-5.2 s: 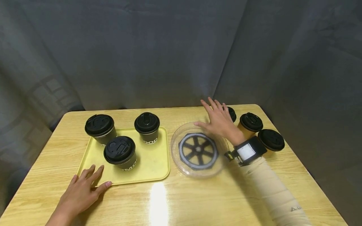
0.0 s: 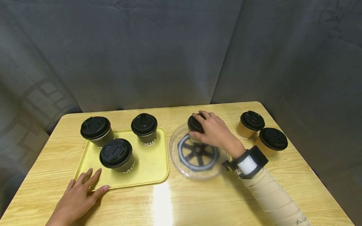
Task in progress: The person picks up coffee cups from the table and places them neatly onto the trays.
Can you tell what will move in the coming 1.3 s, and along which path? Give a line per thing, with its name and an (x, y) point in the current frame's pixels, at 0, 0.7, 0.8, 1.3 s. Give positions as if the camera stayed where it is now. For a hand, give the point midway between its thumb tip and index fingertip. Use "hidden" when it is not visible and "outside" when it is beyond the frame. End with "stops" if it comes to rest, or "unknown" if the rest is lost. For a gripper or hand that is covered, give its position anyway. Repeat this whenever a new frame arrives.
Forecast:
right hand: (193, 123) (215, 115) (218, 115) (235, 114)

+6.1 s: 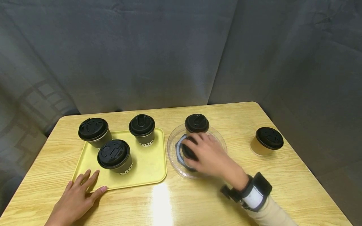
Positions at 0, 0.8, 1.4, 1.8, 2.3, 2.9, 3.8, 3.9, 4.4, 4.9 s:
left hand: (102, 180) (103, 183) (121, 193) (137, 195) (158, 196) (172, 187) (181, 175) (181, 174) (180, 172) (179, 169)
right hand: (184, 151) (186, 151) (204, 144) (209, 142) unknown

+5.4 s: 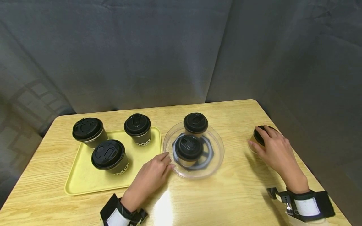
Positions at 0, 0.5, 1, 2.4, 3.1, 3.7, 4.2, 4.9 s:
brown paper cup with black lid: (195, 126) (197, 127) (199, 128) (206, 131) stops
brown paper cup with black lid: (188, 151) (187, 149) (185, 149) (183, 143) stops
brown paper cup with black lid: (263, 139) (262, 139) (262, 139) (262, 140) (260, 139) (247, 142) (219, 151) (202, 158)
left hand: (174, 166) (172, 161) (169, 155) (170, 140) (171, 137) (173, 135) stops
right hand: (258, 136) (263, 135) (263, 135) (264, 136) (263, 136) (247, 140) (218, 151) (200, 162)

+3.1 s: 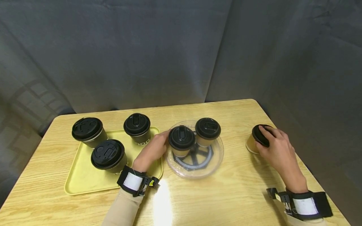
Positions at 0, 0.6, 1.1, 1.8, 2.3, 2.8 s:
brown paper cup with black lid: (260, 139) (248, 141) (219, 150) (202, 157) stops
right hand: (263, 136) (247, 139) (217, 151) (200, 162) stops

